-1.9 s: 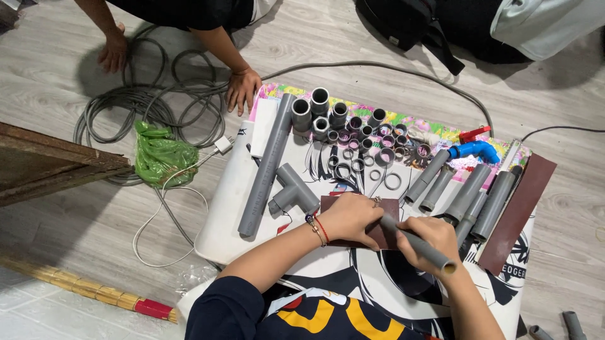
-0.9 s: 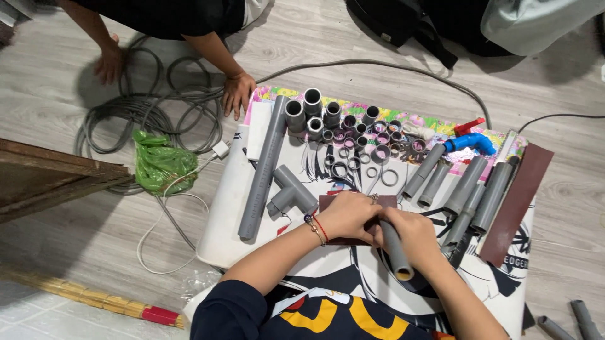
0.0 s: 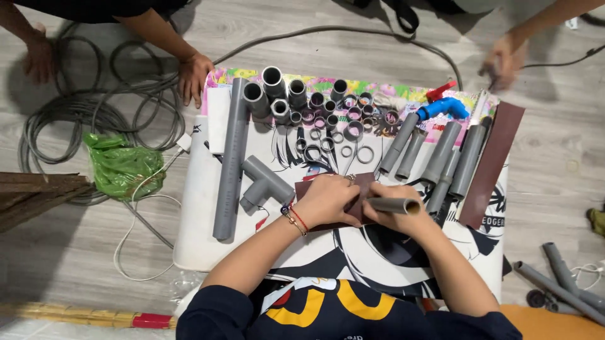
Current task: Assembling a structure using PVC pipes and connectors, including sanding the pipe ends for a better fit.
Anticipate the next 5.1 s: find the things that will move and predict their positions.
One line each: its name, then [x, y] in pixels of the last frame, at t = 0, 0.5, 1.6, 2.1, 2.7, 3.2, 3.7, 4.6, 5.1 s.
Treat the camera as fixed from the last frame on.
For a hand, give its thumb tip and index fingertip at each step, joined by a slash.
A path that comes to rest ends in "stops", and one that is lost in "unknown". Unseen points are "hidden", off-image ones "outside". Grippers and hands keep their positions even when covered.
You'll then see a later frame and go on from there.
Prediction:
gray PVC pipe: [392, 205] [452, 186] [415, 158] stops
small gray PVC ring piece: hidden hidden hidden hidden hidden [395, 178] [374, 184] [360, 191] [358, 188]
left hand: [355, 228]/[351, 195] [356, 224]/[349, 193] [298, 136]/[305, 117] [331, 108]/[332, 103] [363, 67]/[361, 65] [388, 177]/[386, 171] [367, 185]/[368, 177] [354, 216]/[347, 188] [362, 203]/[358, 176]
right hand: [361, 200]/[372, 197] [435, 150]/[437, 135] [418, 157]/[422, 168] [439, 162]/[435, 140] [435, 158]/[429, 145] [412, 171]/[401, 170] [371, 192]/[375, 174] [363, 194]/[360, 188] [361, 195]/[367, 186]

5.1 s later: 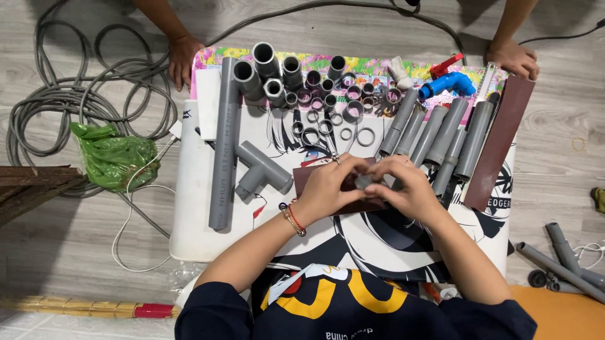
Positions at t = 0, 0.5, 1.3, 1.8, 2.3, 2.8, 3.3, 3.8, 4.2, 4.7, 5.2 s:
small gray PVC ring piece: [363, 181] [354, 165] [352, 165] [371, 175] [374, 178] [375, 178] [368, 160] [365, 163] [366, 175] [366, 175] [384, 169]
crumpled white tissue: [399, 73] [405, 71] [405, 176] [394, 185] [409, 173] [386, 192] [423, 75] [411, 92] stops
left hand: [368, 198]/[363, 169] [360, 168]/[354, 162] [349, 161]/[362, 172] [367, 181]/[374, 163] [367, 185]/[378, 167] [374, 189]/[377, 166] [365, 175]/[366, 152] [362, 177]/[364, 156] [367, 183]/[369, 165] [369, 182]/[369, 169] [372, 193]/[363, 165]
right hand: [367, 189]/[373, 179] [404, 69]/[425, 69] [391, 179]/[399, 167] [379, 179]/[386, 173] [403, 174]/[409, 171] [386, 194]/[391, 191] [424, 88]/[428, 82] [408, 99]/[409, 95] [373, 178]/[374, 168] [404, 165]/[390, 173] [382, 182]/[384, 178]

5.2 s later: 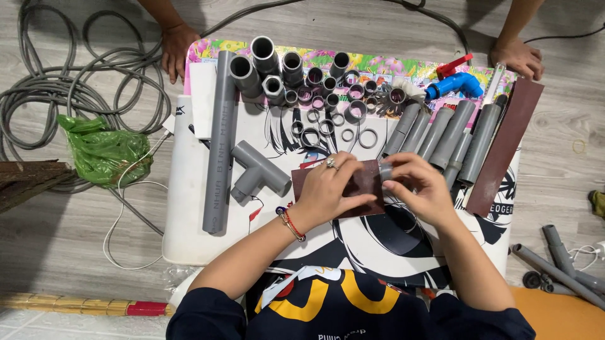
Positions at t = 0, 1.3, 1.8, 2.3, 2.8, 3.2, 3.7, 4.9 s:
small gray PVC ring piece: [386, 171] [369, 183] [364, 185] stops
left hand: [372, 197]/[363, 167] [356, 199]/[346, 175] [357, 200]/[344, 180] stops
right hand: [383, 184]/[385, 180] [368, 184]/[365, 173] [367, 187]/[362, 178] [366, 188]/[359, 180] [366, 188]/[359, 179] [361, 189]/[358, 180] stops

